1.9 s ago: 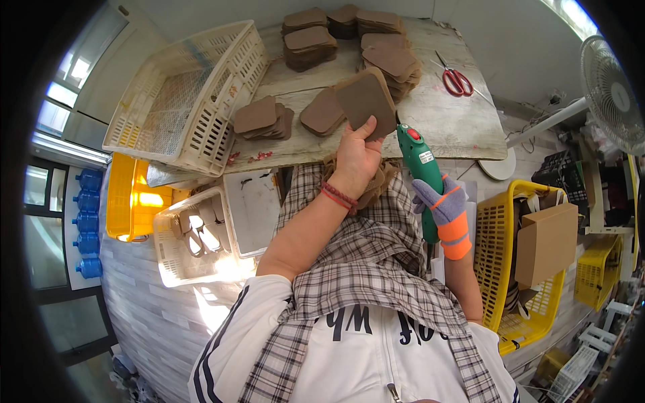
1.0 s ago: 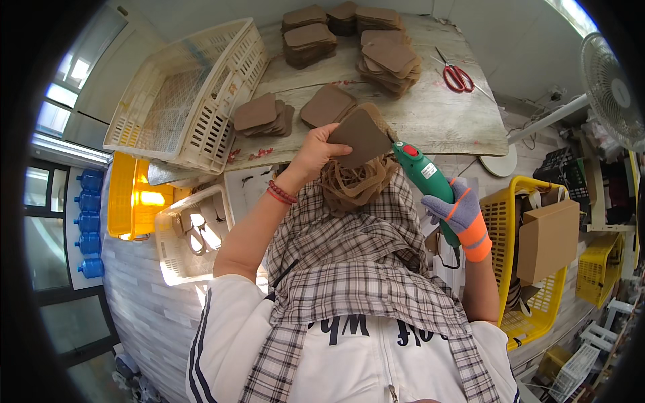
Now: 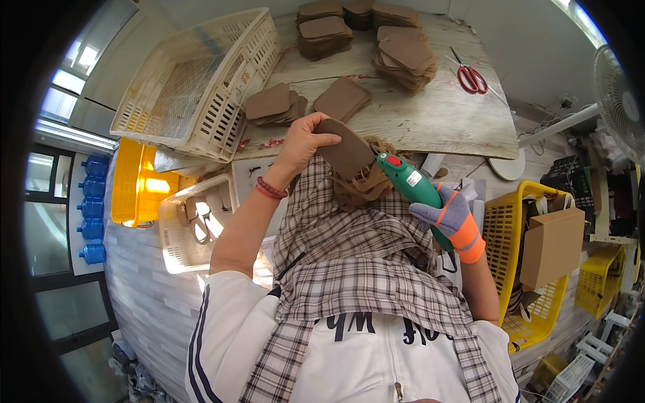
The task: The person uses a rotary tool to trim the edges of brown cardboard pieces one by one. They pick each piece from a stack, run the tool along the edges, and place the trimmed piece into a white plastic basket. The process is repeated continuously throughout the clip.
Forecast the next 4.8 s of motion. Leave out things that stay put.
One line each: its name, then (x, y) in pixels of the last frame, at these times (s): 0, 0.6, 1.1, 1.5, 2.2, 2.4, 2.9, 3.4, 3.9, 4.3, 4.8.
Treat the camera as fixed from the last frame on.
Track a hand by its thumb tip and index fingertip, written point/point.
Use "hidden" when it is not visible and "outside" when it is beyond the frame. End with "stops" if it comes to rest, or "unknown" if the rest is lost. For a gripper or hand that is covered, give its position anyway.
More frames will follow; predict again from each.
green electric cutter: (411, 184) (399, 181) (419, 178) (420, 180) (424, 162) (429, 157) (436, 155) (445, 166) (426, 179) (421, 179) (410, 188)
brown rounded piece: (345, 148) (354, 180) (274, 97) stops
brown rounded piece: (341, 99) (341, 99) (341, 99) (350, 97) (354, 82) (367, 84) (391, 107) (387, 129) (371, 156) (358, 158) (339, 155)
left hand: (340, 139)/(338, 129) (357, 169)/(363, 156) (262, 92)/(256, 76) (338, 108)/(324, 96) (352, 93)/(348, 86) (367, 97)/(360, 85) (390, 118)/(386, 104) (379, 141)/(382, 124) (360, 160)/(371, 144) (346, 151)/(349, 138) (336, 141)/(335, 131)
right hand: (412, 207)/(418, 195) (399, 202)/(405, 189) (416, 199)/(422, 191) (417, 199)/(422, 193) (418, 179)/(423, 176) (422, 175)/(427, 172) (431, 171)/(435, 170) (441, 185)/(446, 181) (422, 200)/(429, 189) (418, 200)/(423, 190) (411, 209)/(416, 196)

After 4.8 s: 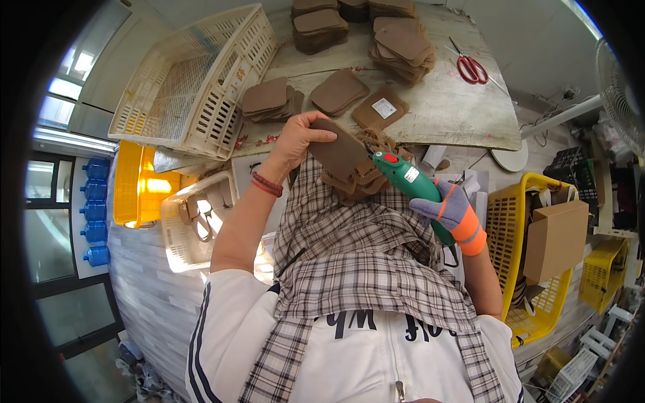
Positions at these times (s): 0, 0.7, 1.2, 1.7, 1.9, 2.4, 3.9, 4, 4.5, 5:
green electric cutter: (410, 181) (402, 179) (412, 169) (420, 174) (420, 175) (420, 173) (439, 167) (441, 167) (434, 158) (437, 157)
brown rounded piece: (338, 149) (351, 170) (272, 98) (261, 94) stops
brown rounded piece with white label: (381, 109) (381, 109) (381, 109) (381, 109) (381, 109) (381, 109) (391, 108) (392, 107) (369, 85) (381, 89)
left hand: (334, 135)/(332, 125) (352, 158)/(354, 145) (264, 89)/(265, 80) (333, 100)/(324, 82) (336, 102)/(322, 82) (338, 99)/(319, 83) (383, 127)/(378, 111) (382, 125)/(378, 112) (371, 94)/(363, 80) (381, 101)/(373, 85)
right hand: (412, 203)/(417, 190) (403, 202)/(409, 190) (409, 190)/(414, 178) (419, 193)/(425, 187) (419, 194)/(424, 188) (416, 193)/(423, 186) (433, 183)/(438, 179) (435, 184)/(441, 180) (426, 179)/(433, 172) (428, 179)/(434, 175)

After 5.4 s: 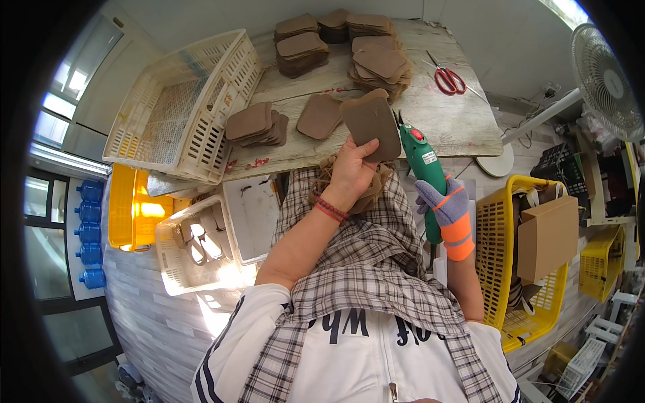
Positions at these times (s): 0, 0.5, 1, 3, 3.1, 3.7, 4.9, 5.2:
green electric cutter: (424, 163) (422, 172) (421, 175) (401, 203) (401, 203) (392, 203) (403, 194) (401, 195)
brown rounded piece with white label: (372, 126) (372, 130) (371, 129) (333, 177) (333, 177) (343, 196) (250, 116) (250, 116)
brown rounded piece: (319, 116) (319, 116) (319, 116) (319, 116) (319, 116) (319, 116) (330, 114) (336, 118)
left hand: (376, 139)/(374, 121) (373, 144)/(372, 124) (375, 143)/(373, 124) (327, 166)/(325, 155) (328, 167)/(326, 156) (345, 188)/(354, 159) (318, 125)/(312, 111) (321, 128)/(318, 114)
right hand: (417, 184)/(423, 181) (414, 193)/(422, 185) (412, 197)/(423, 185) (403, 224)/(408, 213) (403, 225)/(408, 213) (393, 224)/(401, 213) (401, 214)/(407, 205) (397, 213)/(405, 204)

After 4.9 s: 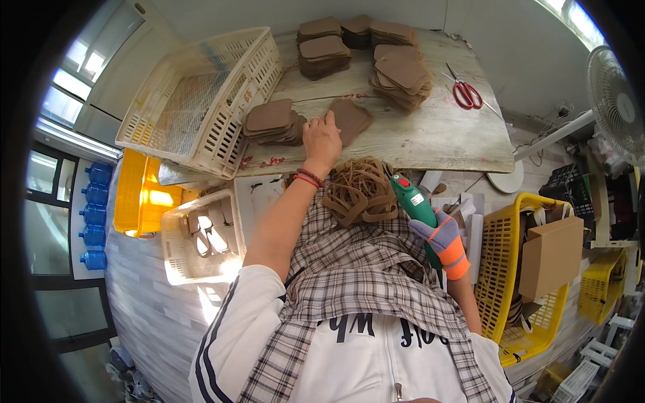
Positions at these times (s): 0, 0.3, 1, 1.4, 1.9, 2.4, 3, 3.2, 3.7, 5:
green electric cutter: (415, 205) (413, 204) (419, 189) (426, 180) (432, 177) (442, 182) (430, 209) (425, 207) (419, 205) (401, 208)
brown rounded piece: (350, 120) (355, 124) (354, 112) (367, 110) (384, 128) (388, 153) (372, 173) (371, 184) (358, 182) (355, 197)
left hand: (336, 129)/(330, 115) (338, 132)/(336, 118) (353, 125)/(349, 115) (370, 125)/(362, 110) (386, 143)/(381, 125) (382, 166)/(385, 148) (357, 181)/(370, 162) (360, 191)/(374, 173) (346, 177)/(348, 164) (355, 187)/(363, 163)
right hand: (411, 224)/(418, 215) (408, 223)/(416, 214) (413, 207)/(421, 201) (420, 198)/(424, 195) (427, 194)/(430, 196) (436, 201)/(441, 197) (428, 230)/(435, 215) (422, 230)/(429, 216) (417, 227)/(422, 216) (400, 231)/(408, 217)

